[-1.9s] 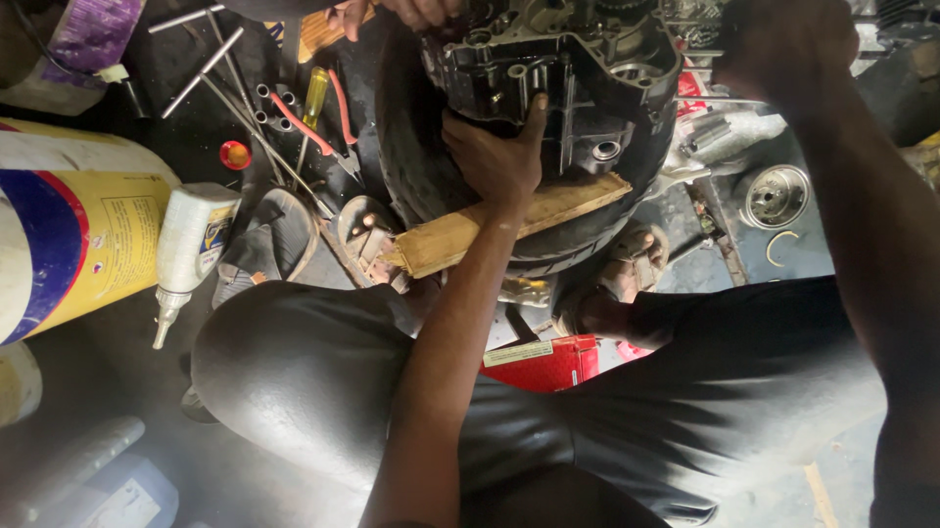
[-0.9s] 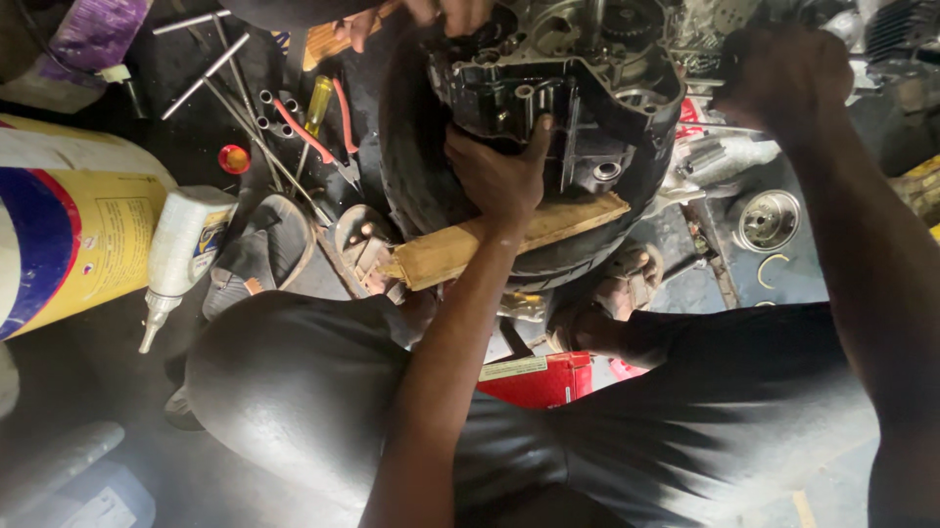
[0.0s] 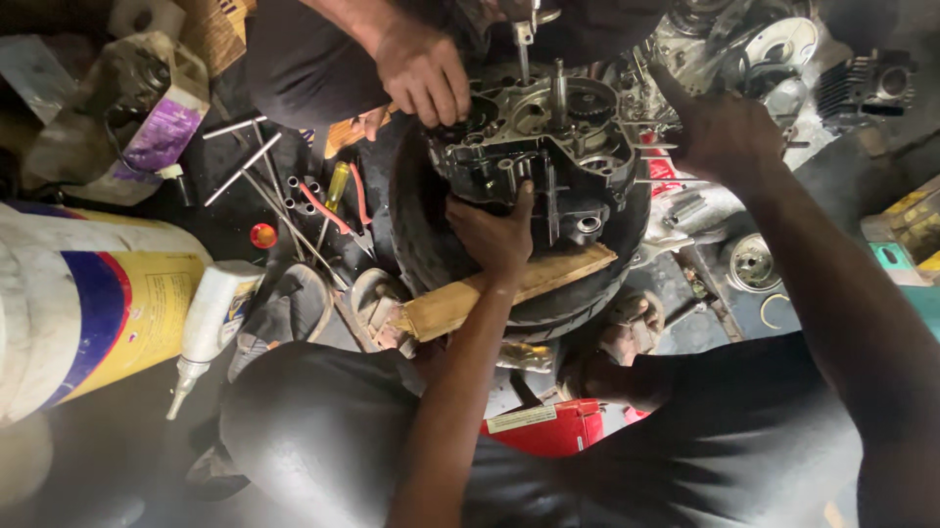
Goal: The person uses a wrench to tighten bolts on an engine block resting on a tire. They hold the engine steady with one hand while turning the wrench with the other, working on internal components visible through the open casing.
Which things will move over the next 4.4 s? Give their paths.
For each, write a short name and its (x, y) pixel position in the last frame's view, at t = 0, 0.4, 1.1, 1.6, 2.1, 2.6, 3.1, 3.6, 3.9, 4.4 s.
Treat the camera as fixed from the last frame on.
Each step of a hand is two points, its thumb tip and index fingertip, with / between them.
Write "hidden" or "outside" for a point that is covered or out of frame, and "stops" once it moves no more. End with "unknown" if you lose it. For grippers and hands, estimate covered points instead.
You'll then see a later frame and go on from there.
right hand: (677, 147)/(654, 61) (675, 141)/(656, 121) (680, 141)/(674, 131) (663, 160)/(663, 126) (667, 160)/(664, 134) (664, 153)/(670, 129) (670, 157)/(669, 121) (679, 156)/(685, 134) (676, 162)/(680, 150) unknown

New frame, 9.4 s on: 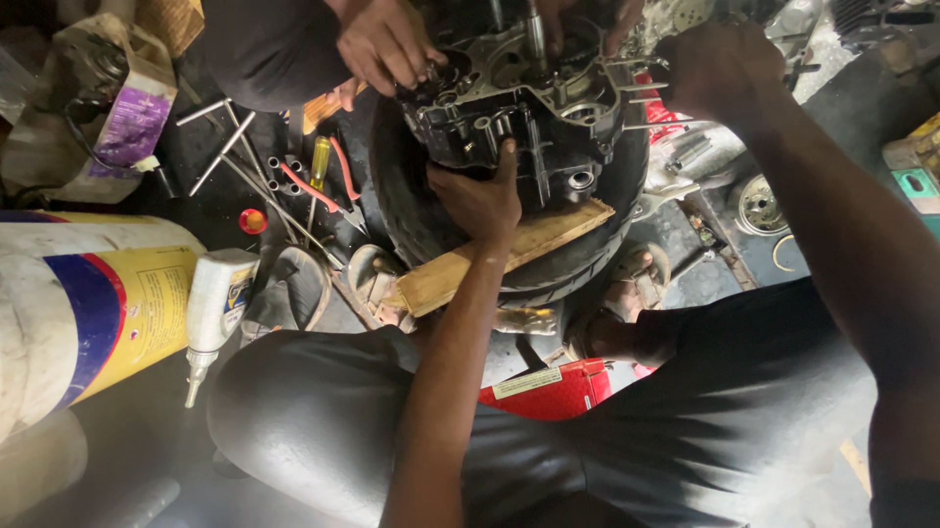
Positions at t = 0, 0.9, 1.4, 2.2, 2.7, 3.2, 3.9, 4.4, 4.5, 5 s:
right hand: (670, 87)/(667, 71) (675, 82)/(665, 66) (666, 85)/(661, 69) (675, 84)/(667, 62) (678, 77)/(672, 67) (649, 76)/(666, 65) (651, 81)/(664, 67) (672, 97)/(688, 94) (667, 96)/(677, 85) (660, 86)/(670, 75)

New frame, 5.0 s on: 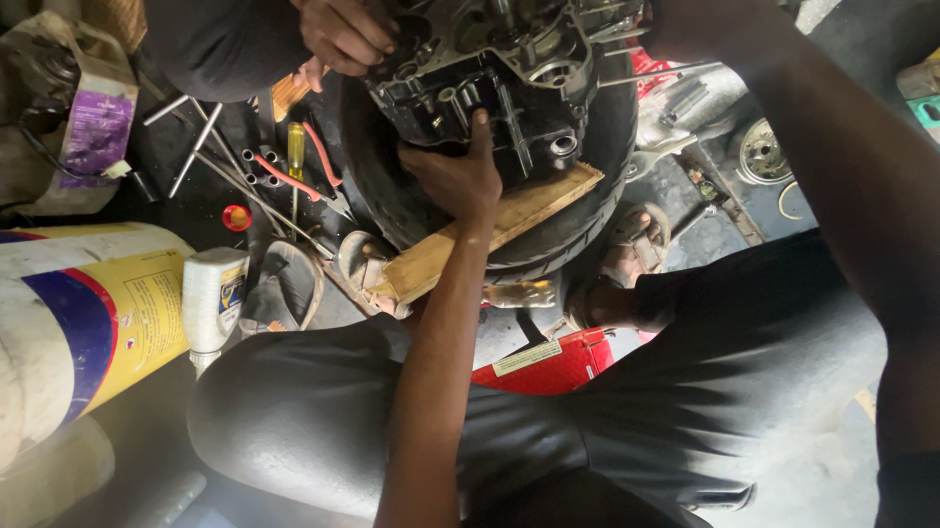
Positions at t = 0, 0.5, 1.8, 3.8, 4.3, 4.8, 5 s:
right hand: (643, 31)/(653, 17) (653, 34)/(661, 20) (625, 49)/(637, 33) unknown

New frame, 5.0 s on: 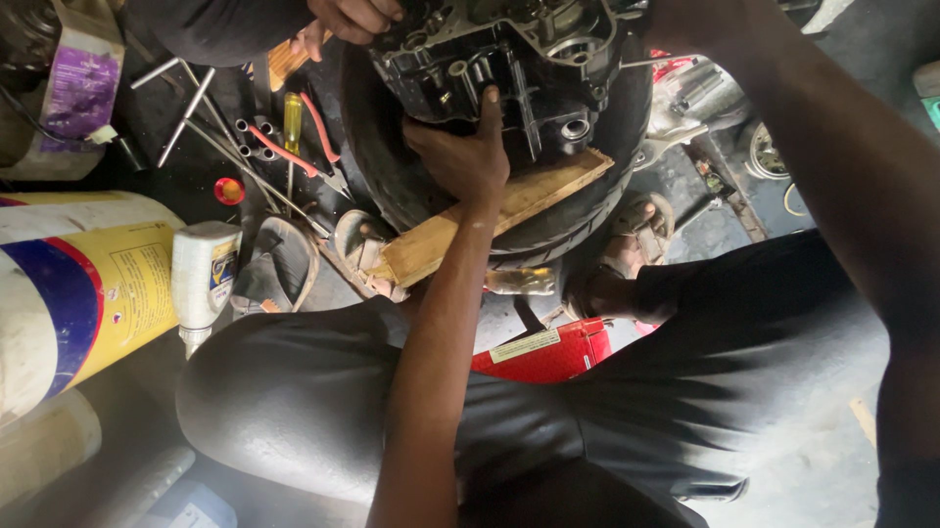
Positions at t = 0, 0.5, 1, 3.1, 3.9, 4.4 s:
right hand: (650, 30)/(665, 21) (637, 15)/(652, 12) (645, 22)/(660, 21) outside outside outside

